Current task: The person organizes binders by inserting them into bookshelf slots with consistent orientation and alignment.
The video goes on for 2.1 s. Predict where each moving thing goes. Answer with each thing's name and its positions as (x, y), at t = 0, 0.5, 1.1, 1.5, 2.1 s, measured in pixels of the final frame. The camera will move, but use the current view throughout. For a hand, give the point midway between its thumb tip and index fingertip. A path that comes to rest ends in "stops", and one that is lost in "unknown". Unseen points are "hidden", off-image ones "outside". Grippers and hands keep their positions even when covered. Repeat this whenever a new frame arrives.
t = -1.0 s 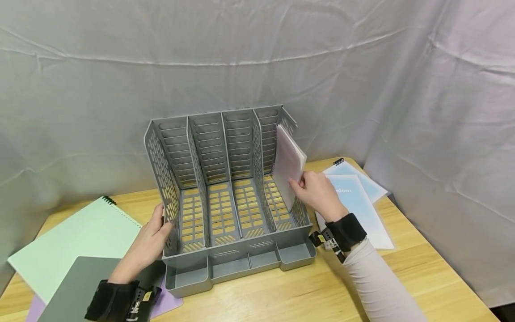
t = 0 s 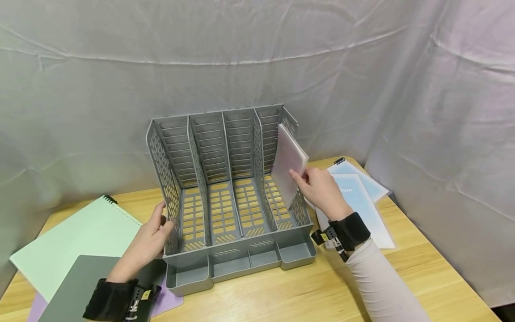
left hand: (176, 208) (173, 206) (164, 210) (153, 214) (118, 231)
right hand: (298, 180) (300, 183) (300, 189) (297, 192) (264, 210)

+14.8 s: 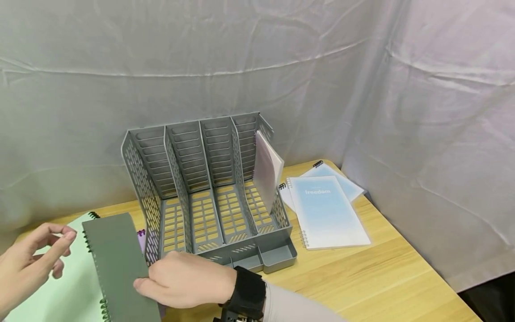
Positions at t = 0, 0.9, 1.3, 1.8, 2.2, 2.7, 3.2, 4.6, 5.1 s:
dark green spiral notebook: (120, 269) (157, 243) (165, 235) (175, 228) (186, 222) (196, 216) (198, 214) (209, 206) (215, 201)
left hand: (78, 236) (100, 212) (111, 202) (122, 194) (132, 189) (140, 188) (140, 188) (137, 192) (139, 196)
right hand: (158, 284) (188, 252) (197, 244) (209, 240) (217, 235) (224, 230) (226, 227) (238, 221) (244, 218)

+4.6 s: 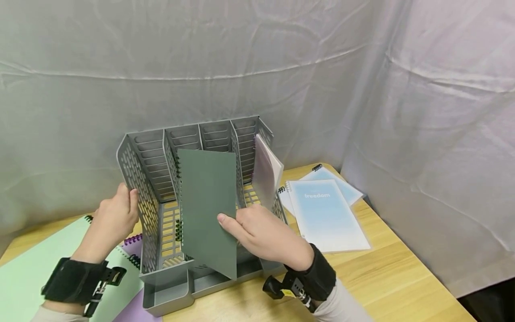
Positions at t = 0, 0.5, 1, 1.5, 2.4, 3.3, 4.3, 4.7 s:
dark green spiral notebook: (208, 210) (215, 205) (225, 195) (237, 187) (262, 182) (278, 180) (276, 174) (269, 173)
right hand: (237, 225) (244, 222) (253, 216) (263, 210) (287, 208) (301, 207) (296, 198) (286, 198)

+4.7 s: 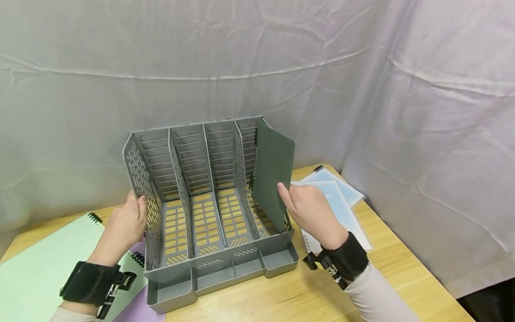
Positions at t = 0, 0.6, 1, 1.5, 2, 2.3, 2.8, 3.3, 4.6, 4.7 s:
right hand: (290, 198) (280, 195) (278, 195) (275, 196) (272, 197) (271, 197) (278, 198) stops

